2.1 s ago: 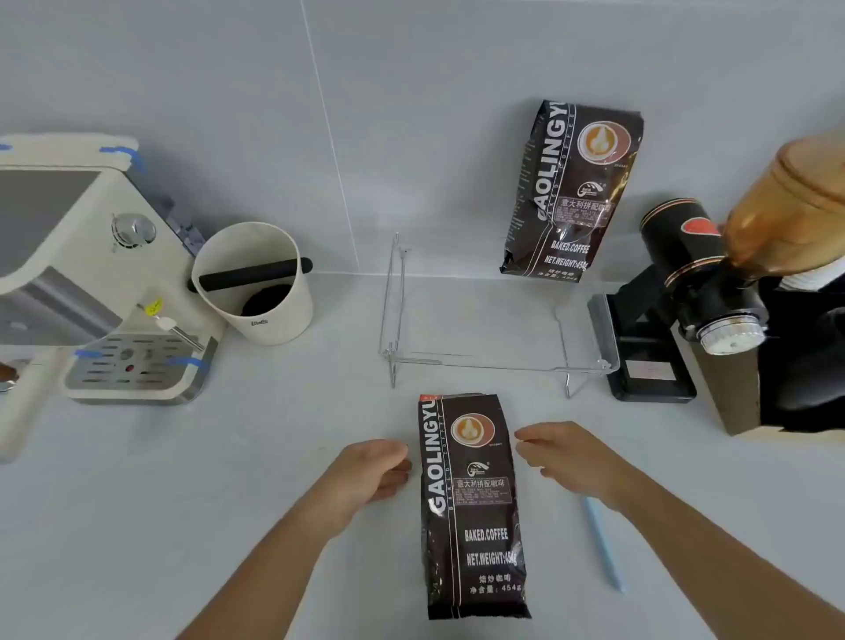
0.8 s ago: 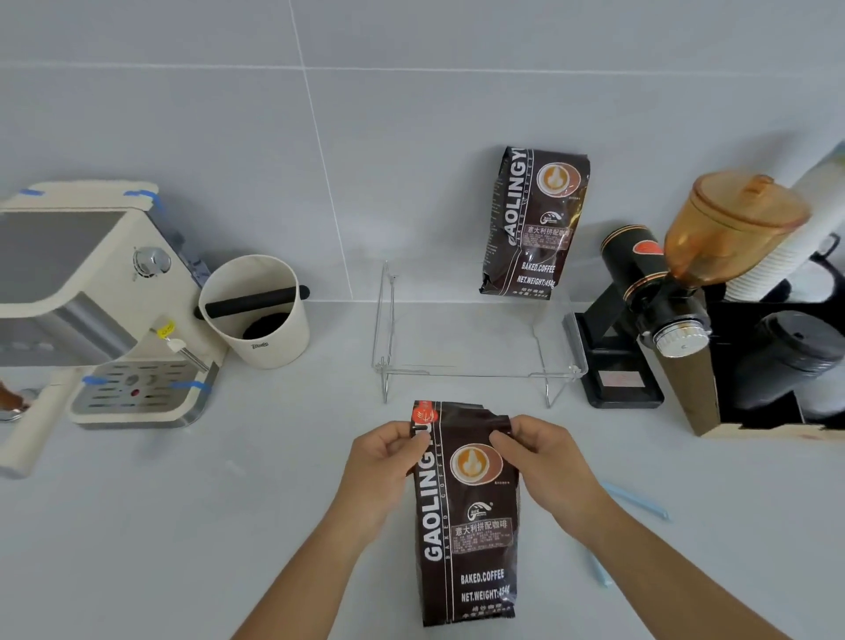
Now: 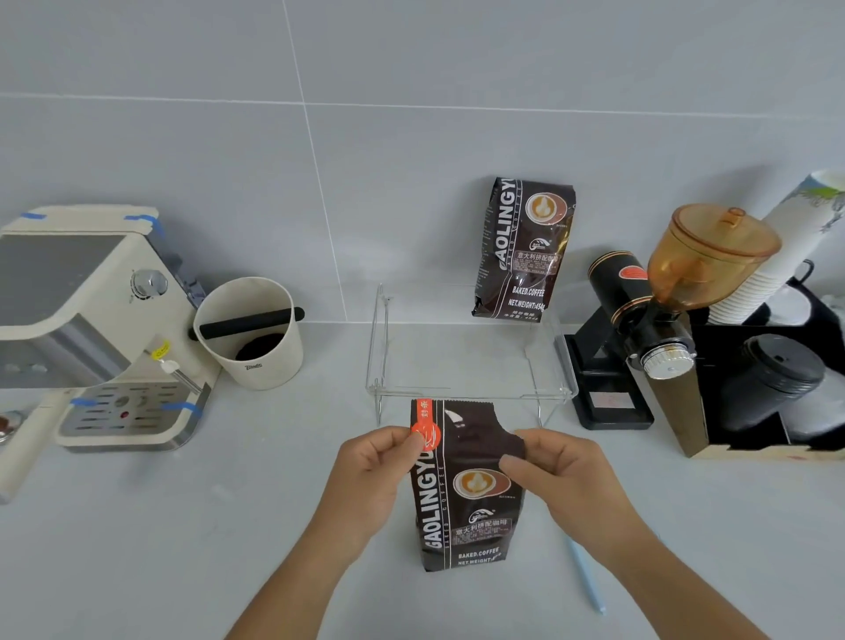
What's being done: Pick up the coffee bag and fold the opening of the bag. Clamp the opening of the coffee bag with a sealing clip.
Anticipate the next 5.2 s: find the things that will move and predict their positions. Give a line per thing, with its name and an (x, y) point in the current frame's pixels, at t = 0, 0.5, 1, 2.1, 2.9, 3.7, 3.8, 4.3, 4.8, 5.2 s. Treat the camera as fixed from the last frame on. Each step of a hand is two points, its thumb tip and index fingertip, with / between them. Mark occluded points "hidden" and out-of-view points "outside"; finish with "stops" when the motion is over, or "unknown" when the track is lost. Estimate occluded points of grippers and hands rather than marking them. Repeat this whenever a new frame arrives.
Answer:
dark brown coffee bag: (466, 488) (465, 490) (468, 511) (476, 539) (474, 529) (475, 523) (471, 522) (478, 517) (481, 511) (473, 515)
light blue sealing clip: (584, 570) (584, 570) (584, 570) (584, 570) (584, 570) (575, 521) (572, 515) (558, 440) (464, 469) (468, 474)
left hand: (421, 439)/(435, 447) (414, 426)/(429, 439) (429, 456)/(447, 445) (443, 498)/(452, 469) (432, 488)/(447, 489) (436, 496)/(438, 484) (432, 496)/(436, 485) (428, 473)/(447, 466) (435, 466)/(439, 410) (427, 472)/(440, 441)
right hand: (504, 463)/(494, 447) (499, 432)/(507, 417) (491, 454)/(482, 439) (481, 477)/(476, 476) (537, 485)/(525, 470) (628, 520)/(620, 525) (627, 515)/(620, 520) (602, 447)/(590, 432) (504, 432)/(487, 420) (489, 435)/(475, 431)

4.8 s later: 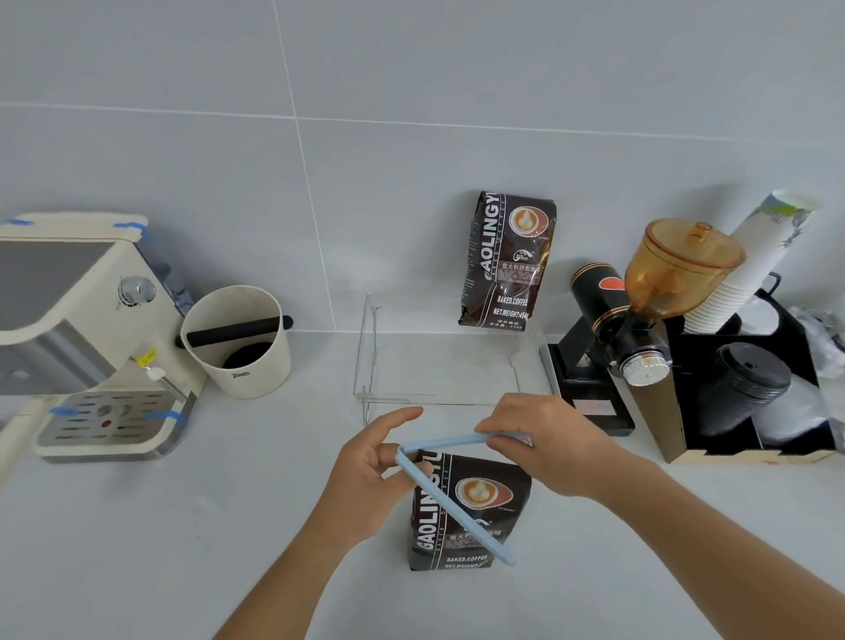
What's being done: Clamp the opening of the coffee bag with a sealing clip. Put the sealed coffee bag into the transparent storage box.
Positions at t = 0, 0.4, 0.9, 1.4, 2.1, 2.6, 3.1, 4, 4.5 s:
dark brown coffee bag: (465, 512) (457, 516) (455, 517) (456, 526) (458, 531) (457, 531) (455, 525) (460, 467) (447, 275)
light blue sealing clip: (449, 472) (452, 476) (446, 488) (458, 478) (473, 475) (465, 478) (457, 479) (464, 411) (453, 193)
left hand: (420, 469)/(424, 413) (412, 475)/(425, 443) (414, 478)/(426, 442) (418, 494)/(424, 454) (444, 471)/(447, 455) (438, 474)/(444, 452) (415, 523)/(417, 478) (420, 502)/(421, 461) (405, 313)/(410, 277)
right hand: (487, 435)/(471, 424) (473, 438)/(459, 434) (475, 539)/(449, 424) (498, 510)/(477, 434) (507, 478)/(499, 467) (503, 481)/(494, 468) (491, 531)/(478, 484) (496, 495)/(489, 448) (482, 309)/(483, 268)

